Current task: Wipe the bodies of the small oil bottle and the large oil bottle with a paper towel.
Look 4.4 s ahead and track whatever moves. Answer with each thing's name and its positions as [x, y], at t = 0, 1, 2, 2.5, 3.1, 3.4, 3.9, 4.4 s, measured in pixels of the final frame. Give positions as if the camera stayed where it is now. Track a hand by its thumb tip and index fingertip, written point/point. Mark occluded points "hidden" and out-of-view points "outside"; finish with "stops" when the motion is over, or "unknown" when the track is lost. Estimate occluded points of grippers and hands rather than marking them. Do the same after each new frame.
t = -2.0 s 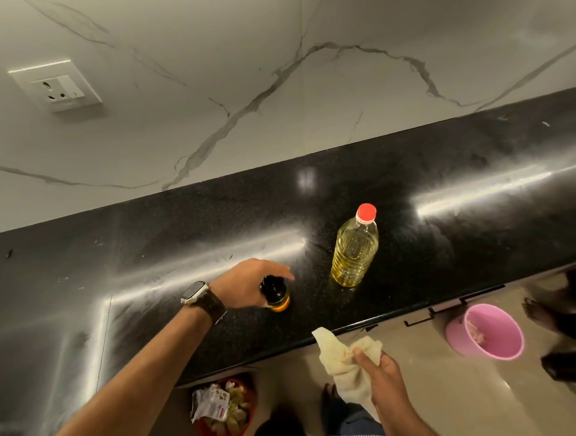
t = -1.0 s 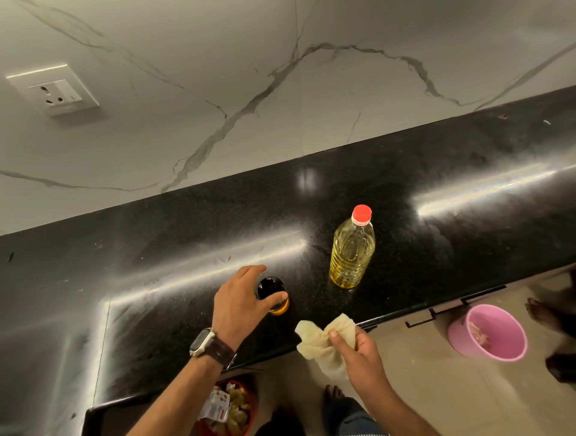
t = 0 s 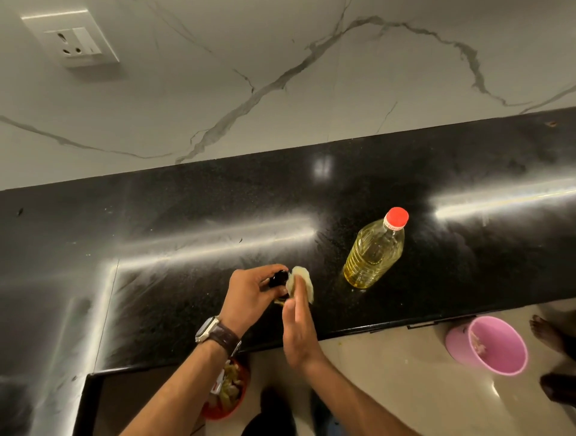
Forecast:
crumpled paper towel: [301, 283] [288, 297] [292, 291] [295, 289] [286, 307] [325, 301] [462, 292] [384, 200]
left hand: [285, 289]/[286, 267] [284, 289]/[285, 267] [286, 289]/[287, 267] [284, 289]/[287, 268] [285, 290]/[287, 269] [286, 289]/[286, 268] [358, 276]/[332, 230] [403, 248]/[387, 230]
right hand: [286, 294]/[293, 271] [326, 265]/[288, 278] [297, 235]/[266, 279] [318, 268]/[284, 275] [297, 292]/[287, 292] [340, 305]/[330, 299] [517, 299]/[472, 268] [388, 259]/[379, 229]

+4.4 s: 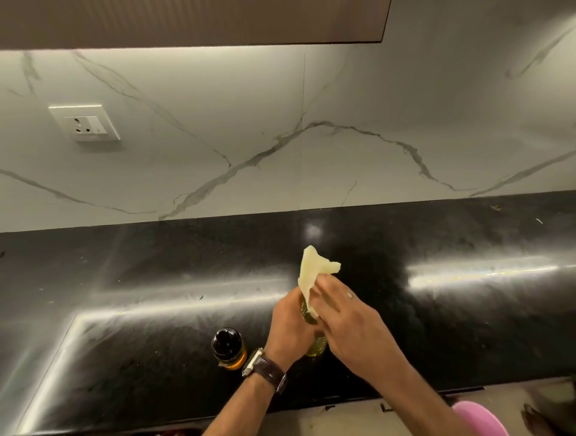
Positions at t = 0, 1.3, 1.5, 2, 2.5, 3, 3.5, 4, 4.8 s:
crumpled paper towel: [315, 269] [346, 306] [324, 270] [329, 283] [345, 312] [360, 323] [341, 315] [330, 293] [325, 343]
left hand: [332, 315]/[321, 297] [334, 319]/[323, 290] [335, 321]/[322, 290] [340, 324]/[322, 291] [341, 327]/[323, 293] [341, 327]/[322, 294] [338, 328]/[322, 296] stops
right hand: [316, 326]/[309, 295] [320, 335]/[332, 293] [328, 302]/[317, 287] [342, 306]/[321, 294] [343, 315]/[334, 317] [363, 306]/[360, 321] [343, 314]/[334, 313] [338, 296]/[316, 287] [342, 336]/[313, 325]

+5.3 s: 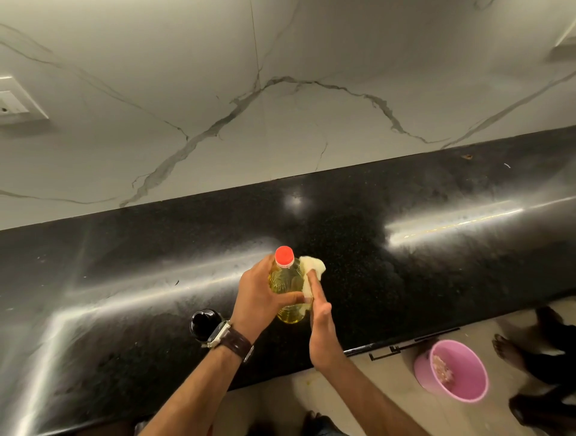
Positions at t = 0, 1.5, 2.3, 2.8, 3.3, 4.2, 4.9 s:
crumpled paper towel: [311, 274] hidden [330, 283] [347, 299] [351, 305] [304, 261] [305, 304]
left hand: [312, 295]/[293, 262] [310, 300]/[289, 264] [317, 305]/[282, 251] [284, 263]/[304, 247] [304, 266]/[286, 251] [304, 266]/[301, 244] [302, 268]/[298, 246]
right hand: [320, 295]/[312, 265] [307, 249]/[277, 271] [350, 267]/[338, 262] [374, 280]/[356, 280] [374, 286]/[357, 286] [311, 238]/[284, 259] [312, 291]/[304, 286]

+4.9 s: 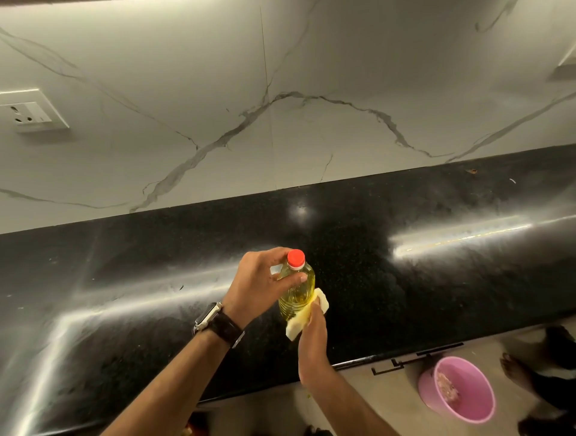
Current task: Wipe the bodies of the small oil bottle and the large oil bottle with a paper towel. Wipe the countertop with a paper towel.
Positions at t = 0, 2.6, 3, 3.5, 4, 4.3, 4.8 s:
large oil bottle with red cap: [296, 287] [291, 291] [293, 291] [295, 289] [282, 239] [276, 232] [277, 232]
crumpled paper towel: [306, 313] [310, 289] [303, 316] [336, 334] [342, 353] [356, 349] [328, 322]
left hand: [304, 277]/[300, 255] [303, 275]/[297, 256] [303, 276]/[295, 256] [308, 305]/[276, 261] [298, 249]/[272, 223] [292, 243]/[265, 220] [303, 361]/[279, 329]
right hand: [313, 300]/[305, 295] [319, 268]/[303, 273] [311, 309]/[306, 307] [353, 332]/[346, 325] [350, 340]/[344, 336] [366, 331]/[360, 330] [310, 355]/[317, 347]

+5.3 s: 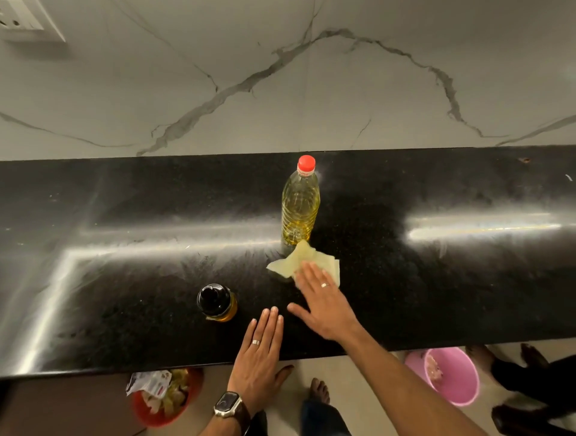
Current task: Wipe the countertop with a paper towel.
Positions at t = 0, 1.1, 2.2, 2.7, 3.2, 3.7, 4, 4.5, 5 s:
large oil bottle with red cap: [301, 203] [301, 203] [301, 203] [301, 203] [301, 203] [320, 259] [318, 275] stops
crumpled paper towel: [306, 264] [367, 263] [357, 251] [350, 322] [375, 317] [375, 318] [375, 317] [354, 334] [330, 334]
left hand: [289, 373]/[277, 320] [284, 382]/[278, 322] [292, 384]/[278, 317] [312, 385]/[276, 309] [325, 219]/[270, 193] [339, 284]/[313, 251] [335, 301]/[307, 259] [249, 356]/[218, 340] [234, 311]/[216, 282]
right hand: [298, 301]/[309, 272] [338, 298]/[356, 269] [328, 286]/[340, 259] [336, 380]/[346, 334] [349, 390]/[367, 336] [348, 390]/[366, 333] [348, 387]/[364, 333] [343, 370]/[343, 358] [315, 375]/[314, 361]

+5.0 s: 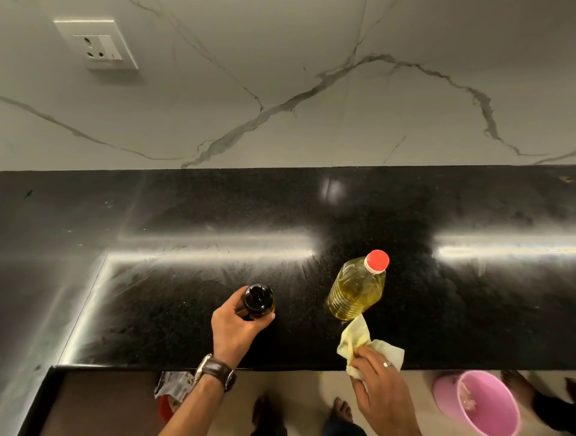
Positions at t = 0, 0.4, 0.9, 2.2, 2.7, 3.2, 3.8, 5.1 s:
small oil bottle with black cap: [258, 302] [263, 245] [266, 247] [266, 247] [266, 247] [266, 247] [266, 247] [263, 304]
crumpled paper towel: [365, 347] [350, 354] [273, 305] [280, 303] [302, 265] [215, 310] [270, 336] [341, 341]
left hand: [273, 317]/[257, 287] [277, 260]/[259, 236] [244, 306]/[224, 281] [204, 368]/[198, 351] [207, 368]/[200, 350] [197, 370]/[196, 350] [213, 325]/[207, 314] [270, 323]/[255, 282]
right hand: [350, 388]/[350, 373] [336, 383]/[333, 358] [246, 358]/[257, 315] [244, 365]/[263, 322] [259, 277]/[297, 256] [199, 348]/[195, 316] [250, 399]/[265, 349] [323, 407]/[320, 370]

